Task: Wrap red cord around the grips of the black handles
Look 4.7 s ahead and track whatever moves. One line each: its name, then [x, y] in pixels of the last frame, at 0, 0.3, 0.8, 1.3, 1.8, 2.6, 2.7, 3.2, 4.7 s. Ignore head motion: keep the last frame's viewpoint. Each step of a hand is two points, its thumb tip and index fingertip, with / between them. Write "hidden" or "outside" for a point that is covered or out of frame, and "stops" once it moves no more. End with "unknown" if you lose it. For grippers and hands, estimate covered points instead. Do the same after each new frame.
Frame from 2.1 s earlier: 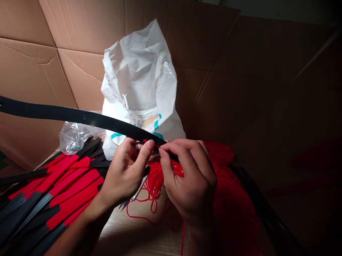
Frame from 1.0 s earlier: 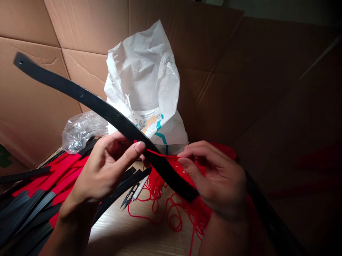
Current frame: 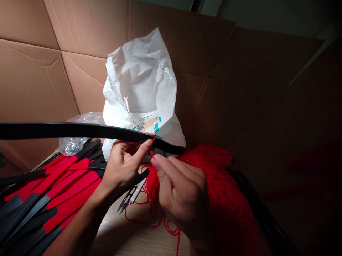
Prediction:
curved black handle: [120, 134] [126, 136] [128, 142] [128, 148] [132, 149] [124, 140] [125, 141] [127, 146] [119, 137]
red cord: [152, 154] [166, 159] [168, 167] [166, 172] [164, 163] [157, 144] [158, 146] [167, 158] [141, 148]
left hand: [156, 140]/[155, 145] [164, 155]/[163, 163] [165, 169]/[165, 168] [165, 174]/[162, 171] [160, 163]/[159, 155] [154, 145]/[148, 144] [158, 145]/[153, 143] [164, 161]/[164, 156] [140, 144]/[138, 140]
right hand: [158, 163]/[150, 166] [177, 160]/[170, 159] [176, 157]/[169, 167] [166, 163]/[163, 177] [163, 158]/[159, 167] [148, 156]/[148, 176] [154, 159]/[153, 177] [175, 161]/[169, 165] [150, 172]/[151, 175]

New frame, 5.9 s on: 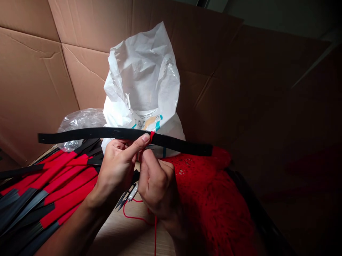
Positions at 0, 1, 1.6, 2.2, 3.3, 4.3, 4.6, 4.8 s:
curved black handle: [125, 134] [131, 140] [134, 153] [127, 132] [133, 123] [169, 111] [169, 107] [170, 106]
red cord: [151, 138] [169, 160] [166, 189] [156, 143] [160, 151] [167, 147] [167, 149] [165, 150]
left hand: [153, 133]/[150, 135] [166, 166]/[170, 158] [160, 182]/[156, 169] [156, 140]/[152, 146] [160, 141]/[162, 139] [167, 145]/[171, 154] [167, 145]/[167, 157] [165, 147]/[164, 159]
right hand: [147, 159]/[137, 166] [180, 153]/[172, 155] [160, 167]/[157, 184] [150, 157]/[139, 171] [163, 160]/[160, 178] [170, 153]/[164, 165] [175, 154]/[167, 166] [176, 153]/[169, 167]

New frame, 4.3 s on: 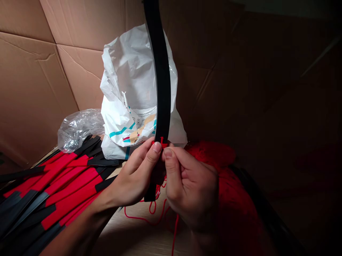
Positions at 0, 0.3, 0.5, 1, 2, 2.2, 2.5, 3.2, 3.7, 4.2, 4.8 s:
curved black handle: [164, 107] [164, 102] [164, 101] [184, 122] [175, 124] [174, 122] [165, 118] [170, 121] [165, 118] [164, 112] [156, 109]
red cord: [163, 145] [163, 147] [161, 148] [162, 155] [160, 156] [158, 154] [156, 154] [155, 154] [153, 152] [153, 151] [150, 144]
left hand: [163, 143]/[168, 152] [163, 143]/[163, 155] [161, 145]/[161, 157] [170, 159]/[167, 171] [165, 152]/[162, 170] [163, 151]/[162, 170] [159, 146]/[152, 167] [160, 150]/[154, 168] [156, 149]/[150, 169] [158, 163]/[155, 172] [150, 142]/[150, 160]
right hand: [167, 151]/[160, 163] [172, 152]/[164, 165] [172, 151]/[166, 166] [180, 156]/[170, 152] [167, 152]/[167, 160] [165, 150]/[165, 158] [164, 148]/[162, 153] [161, 154]/[166, 162] [156, 153]/[158, 157] [158, 150]/[155, 149] [147, 155]/[151, 155]

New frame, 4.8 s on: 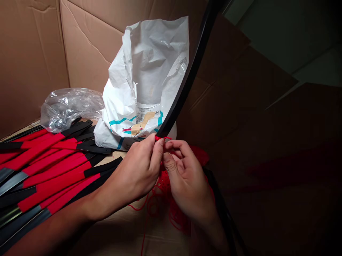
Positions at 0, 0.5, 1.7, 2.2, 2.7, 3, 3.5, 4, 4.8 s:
curved black handle: [175, 110] [178, 110] [189, 112] [186, 108] [181, 103] [185, 105] [185, 114] [193, 120] [188, 128]
red cord: [163, 140] [165, 142] [155, 143] [172, 154] [177, 150] [179, 147] [176, 152] [177, 158] [176, 163]
left hand: [163, 139]/[160, 154] [166, 143]/[162, 156] [168, 163]/[164, 162] unknown
right hand: [162, 150]/[162, 150] [171, 143]/[165, 158] [160, 141]/[153, 162] [177, 166]/[173, 182] [198, 156]/[189, 171] [196, 152]/[190, 164] [182, 148]/[181, 171] [173, 159]/[182, 172] [166, 170]/[161, 158]

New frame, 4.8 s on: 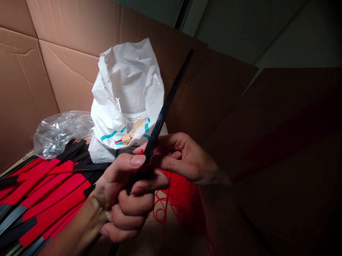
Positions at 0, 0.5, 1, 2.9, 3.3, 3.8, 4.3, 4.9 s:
curved black handle: [157, 130] [172, 129] [174, 114] [226, 171] [242, 190] [258, 199] [232, 173] [192, 128]
red cord: [152, 161] [167, 162] [161, 153] [170, 198] [179, 206] [186, 213] [178, 200] [171, 164]
left hand: [140, 152]/[134, 186] [162, 153]/[150, 188] [149, 142]/[148, 174] [196, 200]/[175, 232] [208, 228]/outside [208, 234]/outside unknown
right hand: [145, 168]/[140, 159] [151, 154]/[151, 157] [167, 148]/[161, 155] [183, 247]/[170, 204] [236, 229]/[185, 221] unknown

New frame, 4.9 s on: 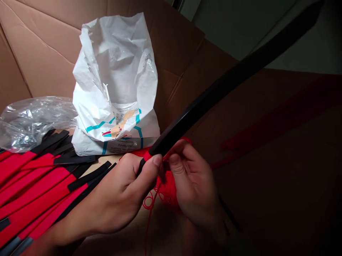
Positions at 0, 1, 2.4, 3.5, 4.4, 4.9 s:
curved black handle: [187, 121] [163, 110] hidden [154, 101] [163, 112] [156, 108]
red cord: [163, 157] [153, 145] [145, 148] [150, 144] [150, 154] [147, 153]
left hand: [163, 152]/[141, 188] [152, 135]/[145, 158] unknown
right hand: [166, 155]/[163, 161] [164, 146]/[166, 170] [159, 133]/[172, 165] [162, 134]/[172, 168] [153, 131]/[174, 159] [141, 124]/[142, 151]

